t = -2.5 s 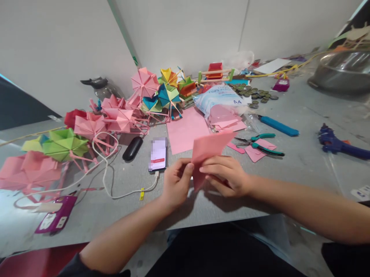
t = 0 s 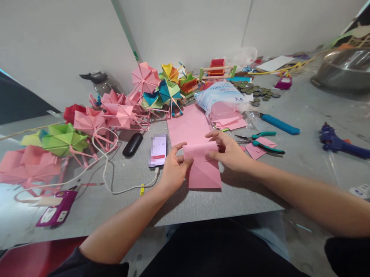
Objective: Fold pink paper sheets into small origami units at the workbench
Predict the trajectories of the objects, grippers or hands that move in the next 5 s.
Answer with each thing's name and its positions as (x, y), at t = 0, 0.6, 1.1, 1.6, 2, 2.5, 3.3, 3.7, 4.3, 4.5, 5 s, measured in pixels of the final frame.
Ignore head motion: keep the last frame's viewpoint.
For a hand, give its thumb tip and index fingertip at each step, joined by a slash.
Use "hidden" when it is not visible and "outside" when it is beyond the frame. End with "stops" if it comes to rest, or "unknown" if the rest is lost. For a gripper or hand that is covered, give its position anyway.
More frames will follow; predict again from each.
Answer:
folded pink origami paper: (202, 164) (202, 161) (203, 157) (198, 160) (196, 163) (197, 166) (200, 172) (200, 175) (203, 173) (201, 169) (194, 168)
left hand: (198, 156)/(187, 145) (194, 155)/(190, 147) (188, 158)/(191, 150) (192, 154)/(188, 155) (193, 164)/(194, 160) (197, 162)/(197, 159) (201, 167)/(202, 164) (217, 199)/(195, 145) (204, 175)/(192, 142) (201, 168)/(192, 143) (196, 161)/(199, 156)
right hand: (205, 153)/(204, 140) (204, 156)/(204, 151) (208, 157)/(211, 154) (204, 180)/(195, 163) (204, 166)/(202, 165) (201, 168)/(201, 163) (205, 164)/(206, 163) (205, 160)/(203, 158) (203, 189)/(190, 158) (202, 170)/(197, 154) (209, 180)/(204, 163)

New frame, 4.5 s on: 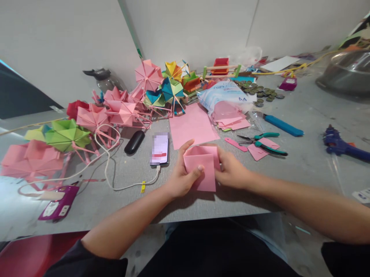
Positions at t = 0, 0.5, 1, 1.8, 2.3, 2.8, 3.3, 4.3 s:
folded pink origami paper: (203, 168) (196, 167) (201, 168) (200, 169) (200, 176) (204, 171) (207, 168) (209, 172)
left hand: (203, 167)/(194, 142) (198, 160)/(201, 156) (199, 158)/(196, 159) (198, 160)/(193, 165) (205, 166)/(197, 168) (195, 163)/(198, 159) (194, 159)/(195, 163) (203, 164)/(203, 164)
right hand: (203, 170)/(198, 153) (211, 179)/(206, 162) (214, 162)/(208, 167) (204, 163)/(205, 161) (205, 163)/(208, 166) (208, 156)/(212, 163) (212, 159)/(210, 165) (213, 157)/(205, 159)

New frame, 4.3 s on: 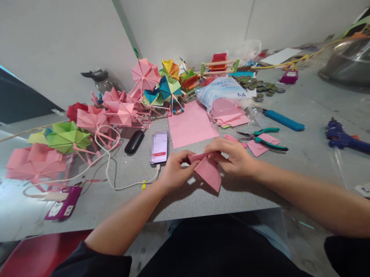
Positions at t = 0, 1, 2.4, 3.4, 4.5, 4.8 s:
left hand: (201, 161)/(201, 162) (203, 169)/(206, 163) (204, 165)/(206, 157) (194, 165)/(202, 160) (192, 160)/(192, 161) (190, 159)/(190, 160)

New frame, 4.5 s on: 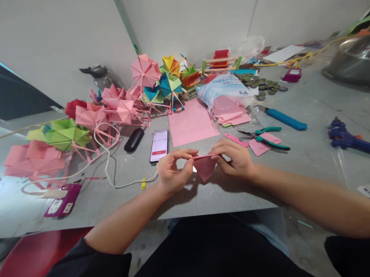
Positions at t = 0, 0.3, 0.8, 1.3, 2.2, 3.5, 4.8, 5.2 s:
folded pink origami paper: (205, 166) (204, 165) (204, 164) (199, 166) (197, 173) (201, 168) (198, 181) (199, 184)
left hand: (193, 159)/(192, 160) (191, 158)/(191, 159) (195, 156)/(195, 155) (197, 157)/(202, 157) (206, 167)/(202, 162) (203, 166)/(207, 164) (208, 170)/(208, 172) (208, 172)/(208, 174)
right hand: (211, 156)/(208, 160) (210, 158)/(206, 160) (210, 156)/(205, 157) (209, 159)/(203, 163) (202, 161)/(205, 164) (205, 152)/(208, 158) (205, 169)/(204, 173) (206, 170)/(206, 173)

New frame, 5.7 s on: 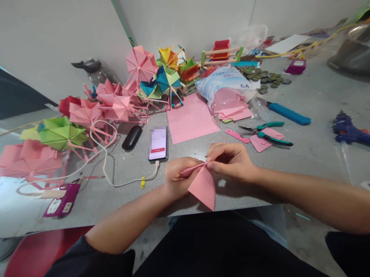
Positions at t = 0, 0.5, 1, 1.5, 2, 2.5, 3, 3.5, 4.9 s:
folded pink origami paper: (202, 184) (206, 185) (205, 176) (205, 169) (203, 166) (202, 166) (201, 161) (195, 160) (201, 166)
left hand: (205, 168)/(206, 171) (207, 171)/(205, 173) (195, 172)/(205, 162) (199, 161)/(201, 160) (198, 162)/(203, 158) (196, 167)/(202, 161) (197, 163)/(200, 155) (198, 170)/(201, 172) (201, 170)/(203, 166)
right hand: (205, 168)/(208, 167) (205, 165)/(208, 165) (207, 156)/(208, 160) (209, 153)/(212, 156) (210, 156)/(211, 162) (213, 161)/(215, 164) (208, 155)/(207, 160) (207, 159)/(200, 161) (205, 171)/(198, 170)

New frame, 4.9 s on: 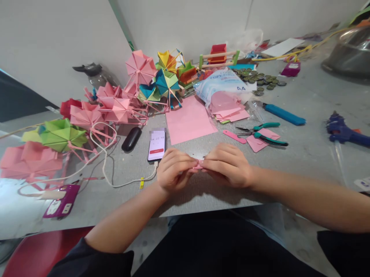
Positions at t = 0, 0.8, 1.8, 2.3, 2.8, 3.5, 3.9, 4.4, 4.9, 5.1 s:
folded pink origami paper: (198, 165) (200, 165) (210, 160) (206, 148) (200, 145) (201, 160) (201, 159) (200, 166) (193, 153) (190, 148)
left hand: (198, 169)/(199, 166) (196, 168)/(199, 170) (197, 160)/(199, 164) (200, 157)/(198, 149) (192, 150)/(193, 155) (200, 160)/(201, 161) (192, 155)/(194, 158) (202, 167)/(199, 169) (171, 148)/(175, 155) (171, 141)/(172, 147)
right hand: (203, 170)/(195, 169) (204, 170)/(201, 173) (219, 155)/(219, 160) (213, 130)/(215, 134) (209, 134)/(213, 142) (205, 158)/(203, 162) (209, 154)/(205, 158) (207, 162)/(202, 166) (215, 137)/(211, 142) (205, 142)/(205, 138)

